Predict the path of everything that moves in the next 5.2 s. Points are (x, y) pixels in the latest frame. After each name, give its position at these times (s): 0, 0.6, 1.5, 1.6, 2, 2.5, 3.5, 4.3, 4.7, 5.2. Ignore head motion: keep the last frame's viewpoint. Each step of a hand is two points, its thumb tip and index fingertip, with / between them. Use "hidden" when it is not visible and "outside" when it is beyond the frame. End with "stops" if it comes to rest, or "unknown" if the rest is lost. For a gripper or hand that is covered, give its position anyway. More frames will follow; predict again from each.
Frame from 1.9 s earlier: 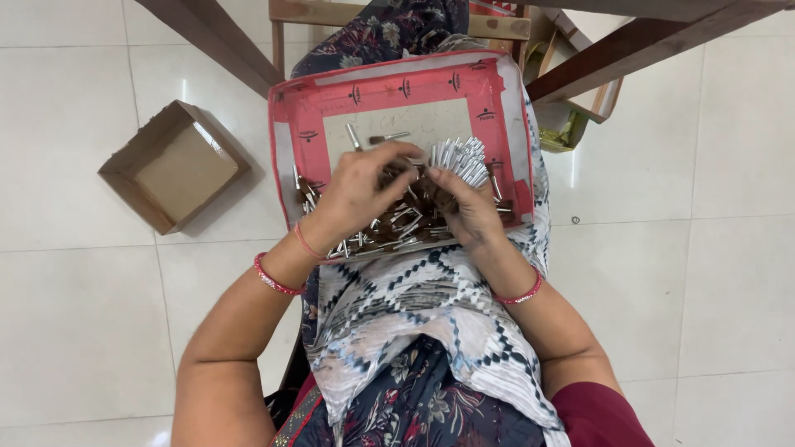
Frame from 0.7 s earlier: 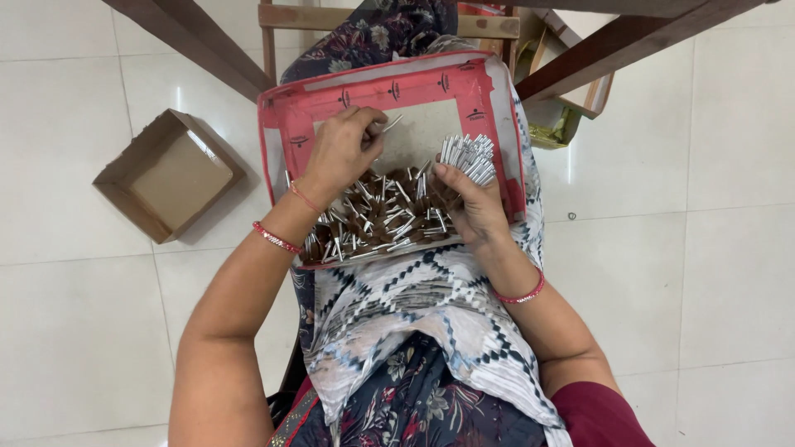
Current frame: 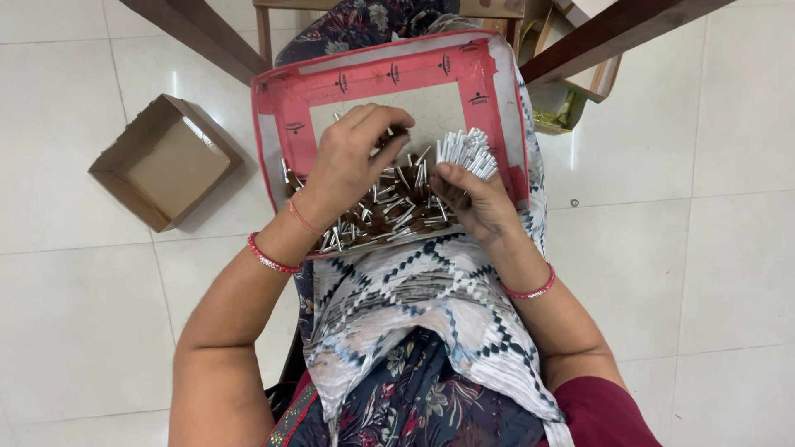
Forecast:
bundle of small silver-handled brushes: (463, 159) (461, 159) (499, 148) (500, 150) (464, 160) (465, 181) (471, 223) (479, 147) (488, 151) (483, 155)
left hand: (402, 145)/(403, 125) (420, 151)/(420, 112) (428, 194)/(410, 162) (415, 189)/(412, 165) (434, 182)/(429, 167) (450, 221)/(476, 135) (469, 263)/(498, 212) (421, 146)/(421, 120) (454, 138)/(446, 116) (455, 172)/(463, 152)
right hand: (446, 168)/(449, 153) (443, 174)/(441, 150) (478, 159)/(478, 140) (479, 162)/(481, 146) (444, 174)/(447, 155) (438, 191)/(437, 164) (450, 239)/(440, 194) (465, 155)/(464, 139) (473, 166)/(471, 147) (476, 160)/(470, 150)

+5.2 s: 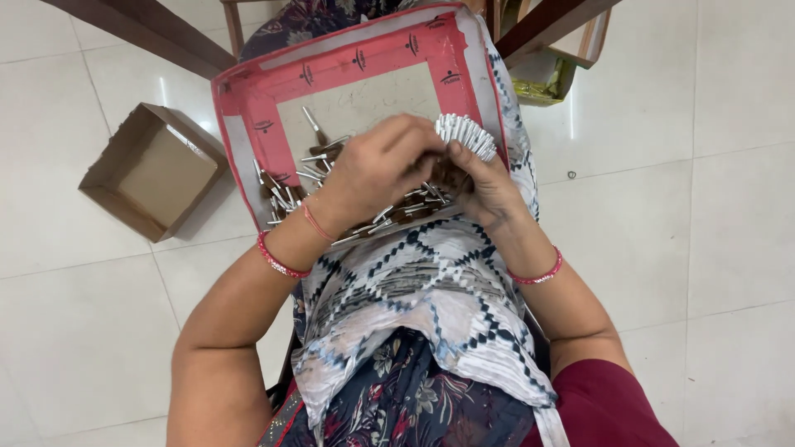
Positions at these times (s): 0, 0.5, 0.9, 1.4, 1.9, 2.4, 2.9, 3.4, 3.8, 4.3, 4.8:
bundle of small silver-handled brushes: (462, 144) (499, 132) (465, 141) (449, 150) (439, 179) (437, 190) (427, 144) (424, 145) (430, 142) (413, 147) (424, 177)
small silver-handled brush: hidden hidden hidden hidden hidden hidden hidden (351, 129) (345, 115) (337, 95) (337, 95)
left hand: (430, 165)/(435, 144) (405, 188)/(419, 176) (423, 152)/(418, 137) (439, 205)/(441, 104) (422, 212)/(463, 154) (434, 232)/(447, 170) (384, 162)/(384, 136) (339, 151)/(338, 129) (335, 169)/(347, 157) (382, 180)/(373, 156) (413, 230)/(420, 141)
right hand: (455, 150)/(449, 140) (482, 142)/(482, 132) (443, 156)/(445, 144) (433, 162)/(429, 141) (412, 193)/(410, 157) (429, 203)/(422, 174) (408, 154)/(409, 139) (407, 158)/(406, 147) (413, 158)/(414, 142) (392, 164)/(396, 147) (410, 193)/(409, 153)

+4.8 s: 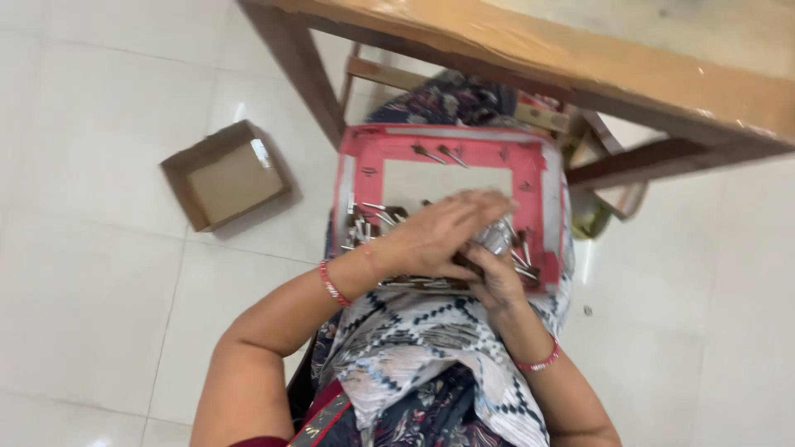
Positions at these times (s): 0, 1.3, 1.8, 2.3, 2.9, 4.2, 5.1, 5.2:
bundle of small silver-handled brushes: (492, 237) (505, 256) (481, 258) (511, 229) (513, 208) (499, 212) (497, 232) (496, 233)
small silver-handled brush: (427, 154) (427, 154) (427, 154) (447, 168) hidden hidden hidden hidden
left hand: (475, 278)/(510, 205) (478, 295)/(520, 241) (472, 279)/(497, 235) (433, 159)/(447, 146) (433, 196)/(446, 178) (481, 255)/(486, 213) (477, 260)/(521, 214) (474, 265)/(514, 223)
right hand: (469, 248)/(475, 215) (484, 259)/(484, 231) (466, 270)/(464, 238) (492, 236)/(494, 223) (492, 215)/(496, 202) (485, 226)/(475, 208) (473, 239)/(475, 202) (473, 236)/(474, 206)

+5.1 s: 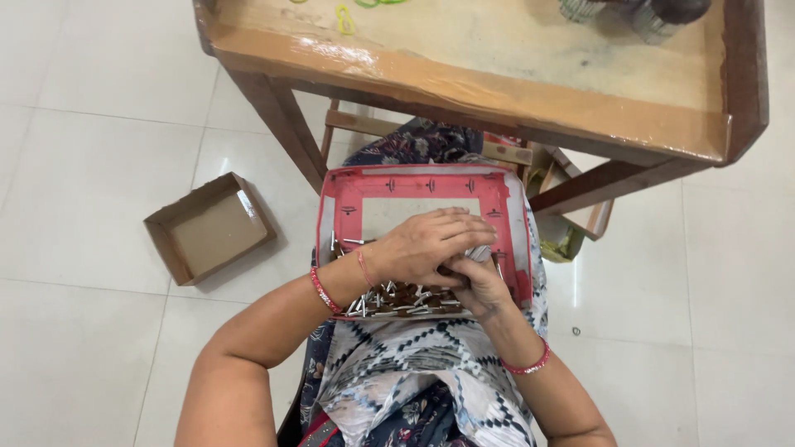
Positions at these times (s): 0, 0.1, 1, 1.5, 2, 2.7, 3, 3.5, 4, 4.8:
bundle of small silver-handled brushes: (473, 253) (472, 255) (476, 216) (474, 207) (490, 193) (510, 192) (524, 181) (520, 210) (503, 221) (477, 236)
red rubber band: hidden hidden hidden outside outside outside (440, 72) (467, 186) (457, 221) hidden
left hand: (458, 280)/(494, 235) (455, 285)/(488, 243) outside outside outside outside (451, 90)/(451, 71) (442, 201)/(446, 187) (430, 261)/(450, 208) (475, 280)/(459, 198)
right hand: (452, 262)/(452, 228) (452, 260)/(451, 231) (455, 233)/(457, 217) (453, 224)/(454, 207) (469, 207)/(476, 186) (494, 197)/(498, 175) (499, 188)/(501, 170) (505, 222)/(507, 188) (487, 241)/(484, 218) (458, 243)/(476, 220)

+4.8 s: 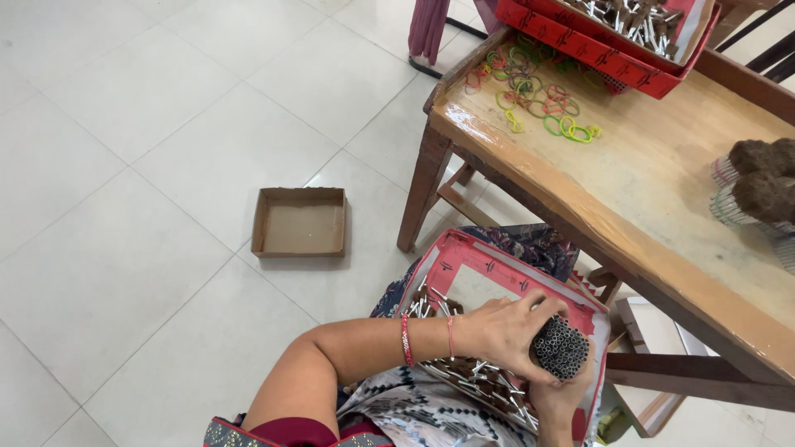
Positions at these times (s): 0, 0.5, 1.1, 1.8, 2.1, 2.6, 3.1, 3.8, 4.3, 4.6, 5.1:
bundle of small silver-handled brushes: (560, 349) (580, 347) (542, 325) (541, 341) (582, 316) (639, 180) (621, 158) (620, 158) (615, 172) (615, 172) (631, 178)
small silver-handled brush: hidden hidden hidden hidden hidden hidden hidden (617, 199) (629, 202) (633, 204) (646, 207)
left hand: (549, 388)/(562, 308) (532, 351)/(561, 301) (524, 349)/(593, 289) (521, 364)/(601, 343) (563, 339)/(619, 313) (615, 216)/(676, 156) (617, 187)/(637, 128) (613, 181)/(635, 150) (693, 150)/(704, 124) (675, 154)/(674, 126) (626, 205)/(649, 167)
right hand: (532, 346)/(560, 335) (545, 336)/(575, 328) (510, 329)/(543, 302) (508, 336)/(522, 308) (552, 311)/(567, 283) (617, 196)/(627, 192) (630, 193)/(633, 158) (629, 209)/(638, 195) (631, 215)/(644, 195) (634, 213)/(640, 208) (655, 217)/(655, 218)

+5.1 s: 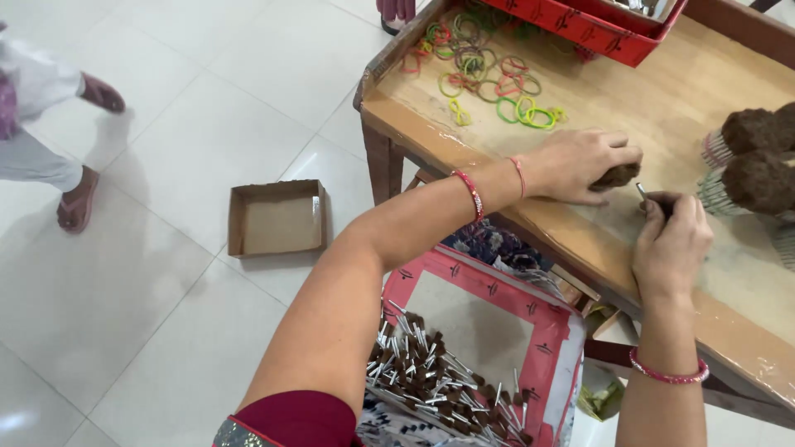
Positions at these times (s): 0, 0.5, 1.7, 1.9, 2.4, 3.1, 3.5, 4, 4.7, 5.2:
bundle of small silver-handled brushes: (615, 171) (603, 167) (614, 171) (620, 171) (608, 165) (619, 145) (605, 167) (606, 158) (618, 165) (618, 167)
small silver-handled brush: (643, 194) (646, 189) (642, 194) (642, 193) (617, 179) hidden hidden hidden hidden hidden
small silver-handled brush: hidden hidden hidden hidden (696, 211) (696, 211) (692, 206) (634, 174) hidden hidden
left hand: (615, 199)/(640, 152) (660, 167)/(661, 129) (621, 192)/(638, 151) (661, 160)/(650, 149) (639, 153)/(613, 158) (611, 168)/(626, 133) (670, 146)/(674, 122) (618, 137)/(610, 138) (713, 109)/(719, 75) (627, 190)/(647, 143)
right hand: (654, 205)/(655, 206) (658, 200)/(664, 194) (650, 198)/(658, 192) (651, 201)/(658, 196) (620, 183)/(627, 182) (682, 223)/(697, 210) (666, 219)/(671, 201) (611, 178)/(621, 177) (646, 209)/(671, 206) (666, 216)/(675, 217)

